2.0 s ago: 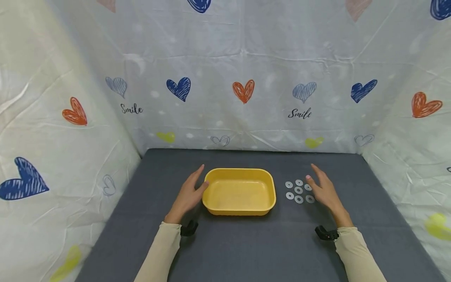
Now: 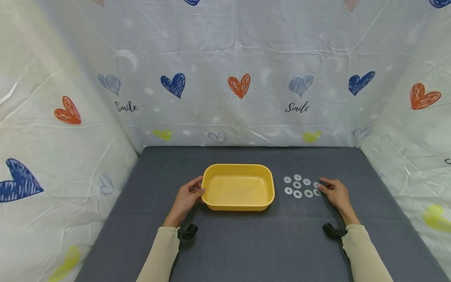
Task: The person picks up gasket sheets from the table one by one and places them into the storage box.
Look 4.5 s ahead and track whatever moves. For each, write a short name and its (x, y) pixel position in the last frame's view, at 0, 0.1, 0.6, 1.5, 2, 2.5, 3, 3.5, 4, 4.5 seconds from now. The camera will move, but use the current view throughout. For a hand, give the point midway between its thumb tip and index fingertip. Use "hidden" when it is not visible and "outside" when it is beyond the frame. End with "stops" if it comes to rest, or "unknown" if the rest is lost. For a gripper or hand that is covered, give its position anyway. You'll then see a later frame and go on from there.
silver ring gasket: (317, 185) (317, 185) (317, 185) (320, 182) (314, 178) (311, 176) (299, 173) (281, 172) (271, 171) (257, 171)
right hand: (304, 181) (304, 181) (303, 182) (306, 179) (300, 175) (296, 172) (285, 170) (269, 169) (257, 168) (244, 168)

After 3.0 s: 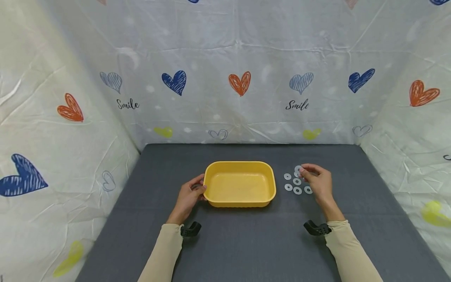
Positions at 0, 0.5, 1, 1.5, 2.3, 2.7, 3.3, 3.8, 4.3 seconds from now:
silver ring gasket: (299, 170) (282, 169) (271, 168) (257, 168) (242, 164) (233, 163) (225, 167) (222, 171) (219, 176)
right hand: (285, 167) (269, 166) (257, 165) (245, 165) (230, 162) (222, 161) (214, 164) (211, 168) (208, 172)

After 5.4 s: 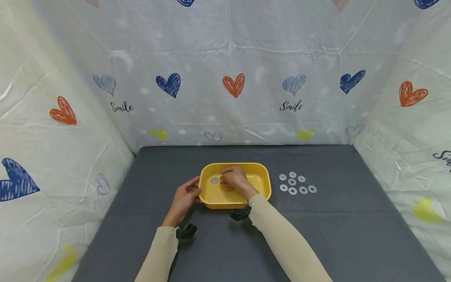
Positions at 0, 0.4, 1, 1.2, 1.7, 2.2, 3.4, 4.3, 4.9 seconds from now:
right hand: (208, 174) (212, 173) (224, 168) (230, 166) (247, 165) (267, 168) (302, 178) (297, 185) (297, 187)

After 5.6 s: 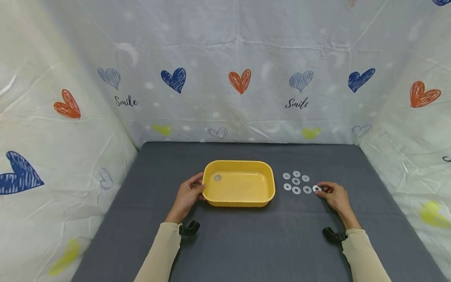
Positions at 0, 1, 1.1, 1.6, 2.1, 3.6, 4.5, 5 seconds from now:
silver ring gasket: (316, 189) (317, 190) (317, 189) (312, 183) (304, 179) (263, 167) (240, 166) (233, 169)
right hand: (301, 188) (302, 186) (302, 185) (295, 179) (289, 175) (251, 164) (228, 163) (221, 165)

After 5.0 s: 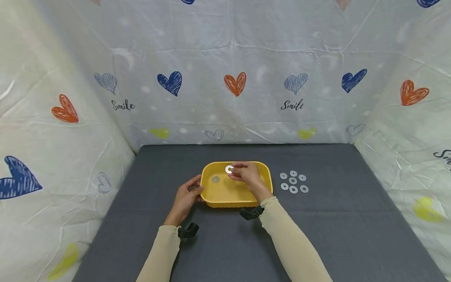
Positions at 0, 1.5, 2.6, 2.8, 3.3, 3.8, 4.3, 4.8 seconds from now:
silver ring gasket: (230, 169) (225, 180) stops
right hand: (218, 166) (212, 175) (211, 174) (213, 175) (229, 175) (247, 175) (265, 175) (281, 176)

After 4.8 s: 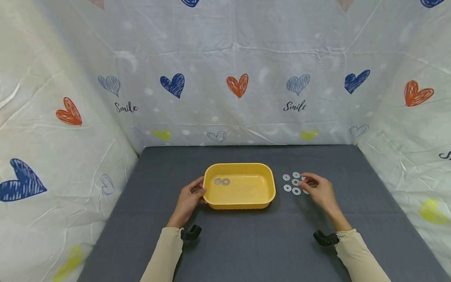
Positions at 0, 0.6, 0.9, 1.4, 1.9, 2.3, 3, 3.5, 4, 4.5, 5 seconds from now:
right hand: (284, 178) (292, 176) (293, 175) (291, 176) (291, 177) (290, 177) (290, 179) (292, 179) (292, 178) (292, 176) (287, 174)

